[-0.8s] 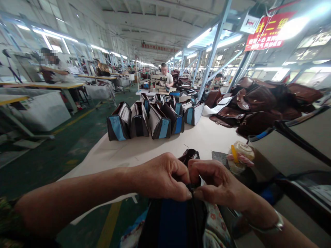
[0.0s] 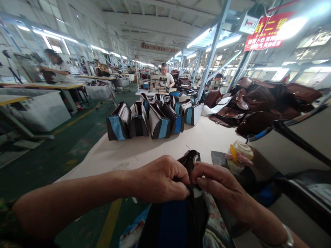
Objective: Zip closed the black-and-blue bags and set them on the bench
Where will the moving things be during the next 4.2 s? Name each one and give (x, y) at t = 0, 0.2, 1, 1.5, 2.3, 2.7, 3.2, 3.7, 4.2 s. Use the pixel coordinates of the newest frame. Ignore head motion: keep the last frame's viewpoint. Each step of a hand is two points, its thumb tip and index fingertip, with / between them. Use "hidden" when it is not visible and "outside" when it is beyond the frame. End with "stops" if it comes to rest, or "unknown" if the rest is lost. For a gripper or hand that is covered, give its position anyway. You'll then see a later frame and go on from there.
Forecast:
black bag with dark blue stripe: (176, 210) (177, 214) (177, 223) (186, 218) (194, 179) (191, 177) (185, 182) (167, 198) (166, 200)
left hand: (186, 196)/(184, 199) (185, 195)/(182, 199) (200, 210)/(179, 209) (185, 196)/(173, 197) (166, 151)/(169, 151) (185, 164)/(181, 158) (189, 170)/(188, 168) (174, 173)/(178, 168) (193, 190)/(193, 186)
right hand: (196, 185)/(199, 192) (195, 195)/(198, 194) (195, 200)/(202, 213) (190, 202)/(211, 209) (179, 168)/(182, 167) (214, 169)/(213, 167) (218, 188)/(214, 177) (195, 194)/(202, 190) (201, 195)/(200, 188)

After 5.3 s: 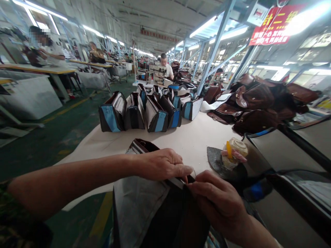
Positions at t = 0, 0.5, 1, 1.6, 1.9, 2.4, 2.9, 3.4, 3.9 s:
black bag with dark blue stripe: (158, 203) (167, 214) (179, 213) (169, 214) (173, 215) (175, 214) (174, 217) (180, 225) (184, 220)
left hand: (194, 179)/(183, 189) (189, 204)/(183, 209) (178, 170)/(176, 177) (194, 197)/(188, 190) (196, 197)/(190, 190) (191, 187)/(185, 188) (201, 185)/(174, 186) (202, 197)/(187, 201) (197, 175)/(185, 187)
right hand: (198, 193)/(187, 192) (200, 197)/(202, 209) (207, 200)/(201, 192) (199, 196)/(193, 188) (196, 188)/(196, 186) (196, 184)/(198, 186) (205, 198)/(192, 195) (207, 183)/(203, 194) (200, 183)/(216, 197)

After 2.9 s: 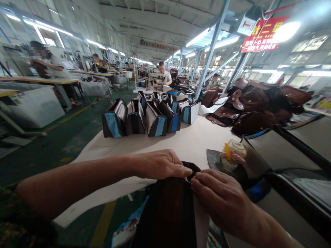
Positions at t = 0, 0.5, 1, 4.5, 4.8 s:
black bag with dark blue stripe: (172, 209) (178, 214) (181, 211) hidden hidden
black bag with light blue stripe: (190, 113) (190, 113) (190, 113) (182, 117) (159, 123)
left hand: (195, 179)/(172, 182) (196, 190)/(183, 194) (191, 171)/(182, 183) (160, 145)/(162, 147) (175, 147)/(184, 139)
right hand: (199, 192)/(188, 189) (200, 178)/(198, 189) (194, 178)/(210, 191) (191, 123)/(193, 121) (185, 161)/(186, 154)

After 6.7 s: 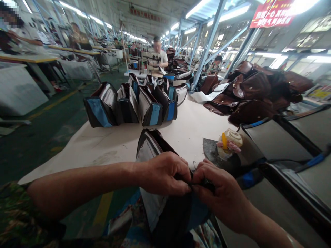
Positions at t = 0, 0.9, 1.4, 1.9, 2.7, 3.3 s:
black bag with light blue stripe: (171, 193) (171, 203) (177, 229) (117, 241) (131, 243) (136, 236)
left hand: (188, 193)/(187, 194) (184, 213)/(183, 220) (176, 188)/(178, 200) (117, 213)/(134, 198) (158, 209)/(157, 204) (162, 210)/(158, 205)
right hand: (197, 185)/(199, 190) (207, 205)/(199, 212) (192, 203)/(191, 203) (144, 236)/(157, 199) (166, 226)/(167, 187) (166, 203)/(172, 199)

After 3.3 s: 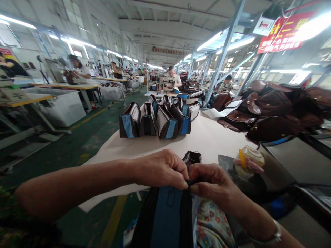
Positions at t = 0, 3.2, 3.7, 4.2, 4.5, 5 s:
black bag with light blue stripe: (169, 208) (149, 162) (152, 172) (156, 189) (180, 200) (182, 202)
left hand: (187, 191)/(183, 191) (186, 166)/(187, 157) unknown

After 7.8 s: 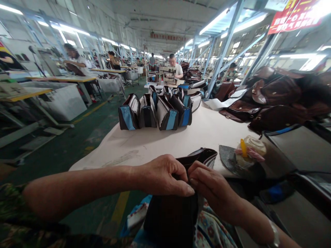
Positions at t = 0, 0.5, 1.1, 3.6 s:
black bag with light blue stripe: (175, 203) (175, 202) (178, 201) (161, 171)
left hand: (188, 195)/(182, 194) (181, 189)/(182, 191) (185, 191)/(181, 191) (154, 142)/(155, 140)
right hand: (192, 181)/(196, 192) (190, 186)/(193, 190) (189, 186)/(196, 190) (193, 171)/(199, 177)

